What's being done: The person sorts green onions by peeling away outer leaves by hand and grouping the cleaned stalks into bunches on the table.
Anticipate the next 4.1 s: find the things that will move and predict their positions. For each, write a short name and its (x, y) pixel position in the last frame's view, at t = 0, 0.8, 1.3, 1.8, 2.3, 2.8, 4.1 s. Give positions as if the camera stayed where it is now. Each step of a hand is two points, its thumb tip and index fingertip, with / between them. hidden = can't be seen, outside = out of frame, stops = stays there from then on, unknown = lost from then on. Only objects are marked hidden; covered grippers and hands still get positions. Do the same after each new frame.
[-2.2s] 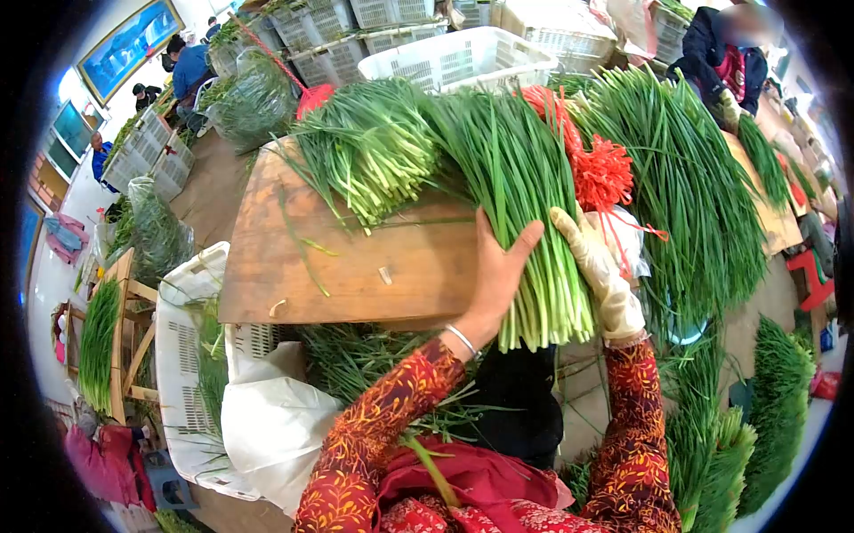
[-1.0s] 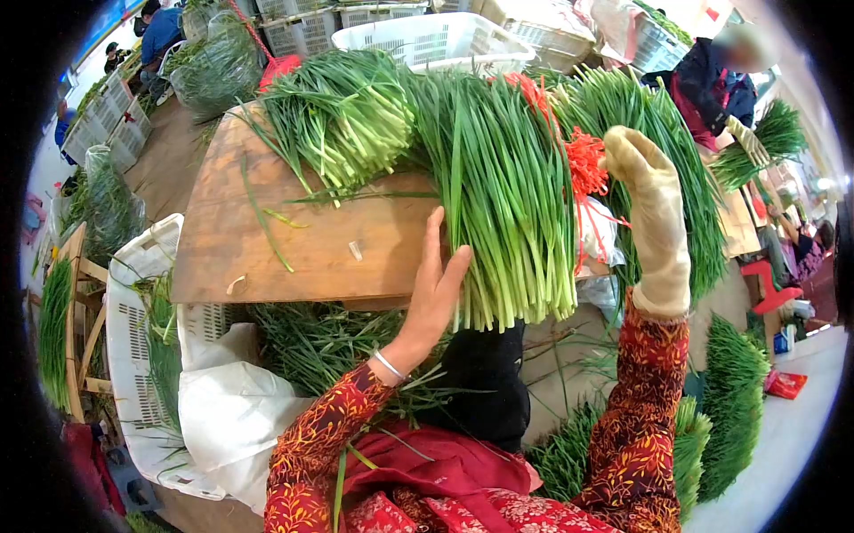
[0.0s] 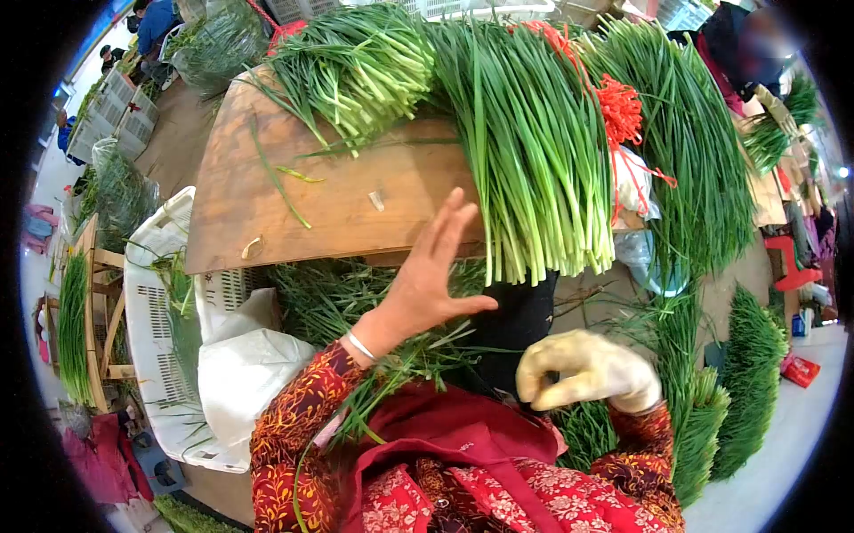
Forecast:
small bunch of green onions: hidden hidden (245, 177) (241, 202) (195, 219) (209, 214) (220, 207)
left hand: (503, 308)/(488, 211) (293, 233)/(291, 209) (266, 195)/(284, 190) (256, 209)/(269, 200) (211, 213)/(221, 206) (226, 211)/(236, 202) (229, 221)/(247, 221)
right hand: (519, 406)/(514, 397) (316, 139)/(332, 129) (279, 219)/(287, 215) (282, 225)/(283, 215) (300, 185)/(323, 175) (293, 181)/(314, 179) (279, 237)/(282, 229)

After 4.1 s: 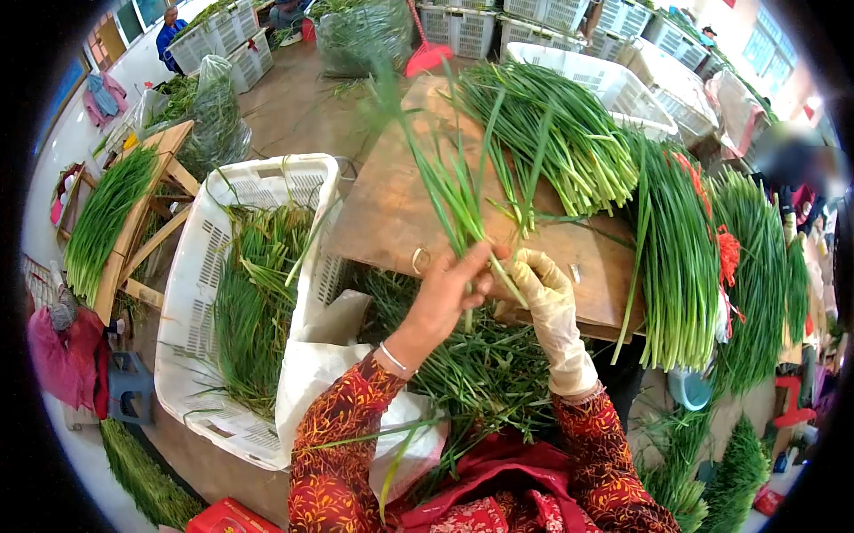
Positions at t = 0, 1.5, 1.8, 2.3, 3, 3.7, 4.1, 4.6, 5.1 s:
small bunch of green onions: (456, 211) (446, 198) (366, 181) (450, 212) (336, 187) (418, 218) (561, 220) (640, 254) (628, 257)
left hand: (468, 232)/(482, 241) (469, 225)/(468, 234) (404, 188)/(412, 200) (482, 234)/(490, 235) (365, 186)/(378, 185) (444, 226)/(464, 215) (603, 268)/(602, 264) (600, 286)/(600, 266) (602, 308)/(588, 305)
right hand: (519, 273)/(512, 265) (491, 253)/(493, 247) (515, 225)/(527, 218) (520, 255)/(516, 252) (548, 297)/(552, 275) (576, 301)/(580, 274) (638, 314)/(646, 274) stops

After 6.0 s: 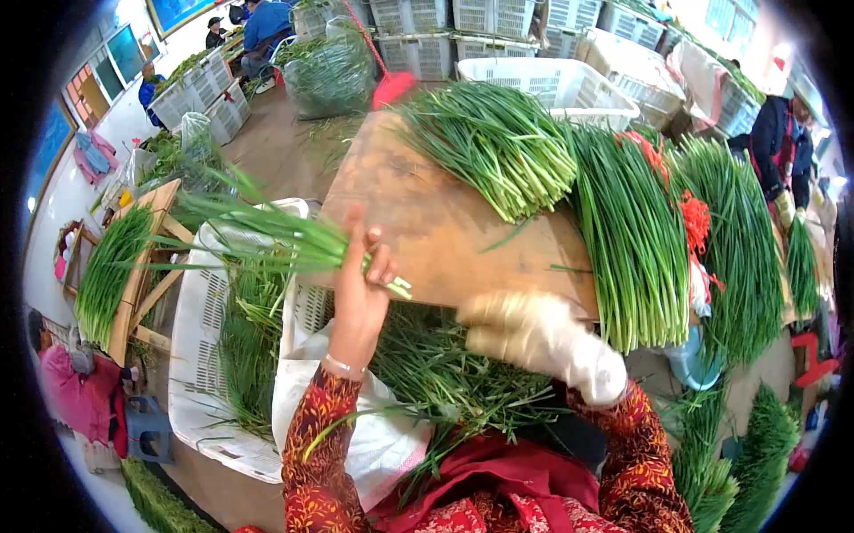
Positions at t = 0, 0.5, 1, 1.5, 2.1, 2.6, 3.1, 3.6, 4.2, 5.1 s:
small bunch of green onions: (310, 241) (388, 242) (371, 245) (317, 250) (341, 253) (346, 236) (369, 235) (373, 238) (338, 241) (346, 230)
left hand: (361, 229)/(365, 208) (437, 243)/(448, 238) (412, 246)/(426, 240) (382, 241)/(402, 238) (391, 241)/(406, 238) (362, 228)/(383, 227) (415, 241)/(425, 235) (416, 236)/(428, 233) (381, 229)/(387, 236) (386, 239)/(397, 233)
right hand: (480, 316)/(479, 289) (490, 213)/(494, 214) (471, 226)/(490, 229) (406, 261)/(410, 251) (419, 252)/(431, 248) (430, 262)/(438, 254) (499, 199)/(510, 192) (466, 231)/(471, 227) (502, 195)/(514, 189) (442, 231)/(433, 238)

